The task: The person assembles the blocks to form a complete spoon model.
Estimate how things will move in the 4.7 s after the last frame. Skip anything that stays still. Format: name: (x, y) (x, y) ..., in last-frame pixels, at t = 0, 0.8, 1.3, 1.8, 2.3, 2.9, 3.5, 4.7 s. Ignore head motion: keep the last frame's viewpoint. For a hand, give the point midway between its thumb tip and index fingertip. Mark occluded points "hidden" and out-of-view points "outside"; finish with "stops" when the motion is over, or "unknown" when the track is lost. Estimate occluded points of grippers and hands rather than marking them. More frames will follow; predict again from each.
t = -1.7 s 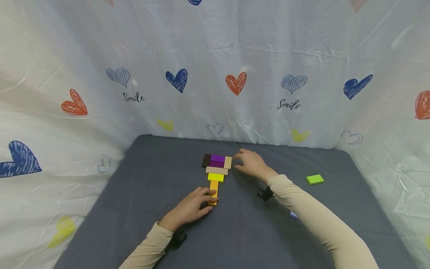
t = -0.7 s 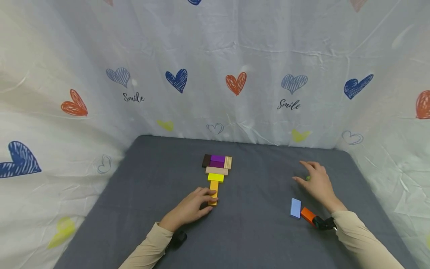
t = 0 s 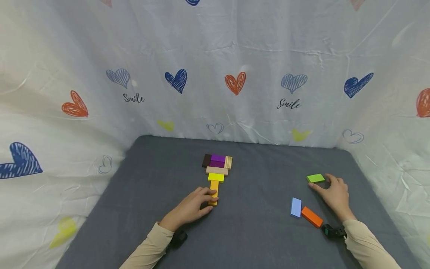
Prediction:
lime green block: (315, 179) (315, 179) (316, 177) (304, 171) (297, 178) (297, 180) (296, 177) (241, 150)
right hand: (317, 180) (317, 180) (316, 178) (303, 171) (295, 177) (300, 179) (300, 179) (245, 150)

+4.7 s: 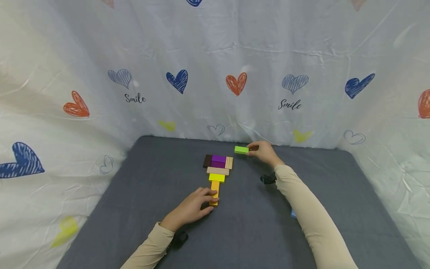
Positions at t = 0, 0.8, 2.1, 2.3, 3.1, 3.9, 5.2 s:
lime green block: (242, 150) (222, 151) stops
right hand: (245, 151) (226, 151) (224, 152) (224, 152) (247, 159) (295, 204) (296, 209)

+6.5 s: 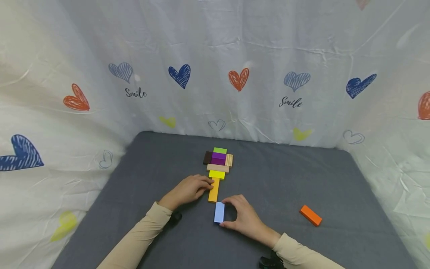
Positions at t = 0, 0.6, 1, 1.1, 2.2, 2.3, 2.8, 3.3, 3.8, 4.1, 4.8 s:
light blue block: (219, 213) (211, 213) stops
red-orange block: (311, 215) (311, 215) (311, 215) (311, 215) (311, 215) (311, 215) (311, 215) (310, 214) (310, 215) (309, 216) (283, 215)
right hand: (220, 214) (210, 214) (210, 213) (210, 213) (235, 211) (246, 208) (298, 214) (306, 215) (306, 215) (306, 215) (279, 214)

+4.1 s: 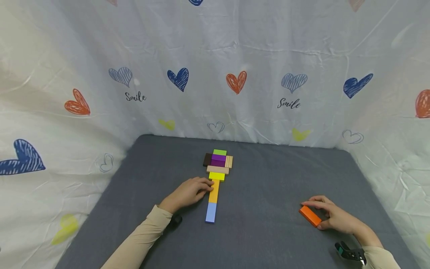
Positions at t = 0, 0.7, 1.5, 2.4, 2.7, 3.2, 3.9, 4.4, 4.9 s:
red-orange block: (310, 216) (284, 216) (217, 228) (207, 232) stops
right hand: (307, 216) (280, 216) (217, 231) (206, 238) (206, 238) (203, 236) (203, 231) (202, 231) unknown

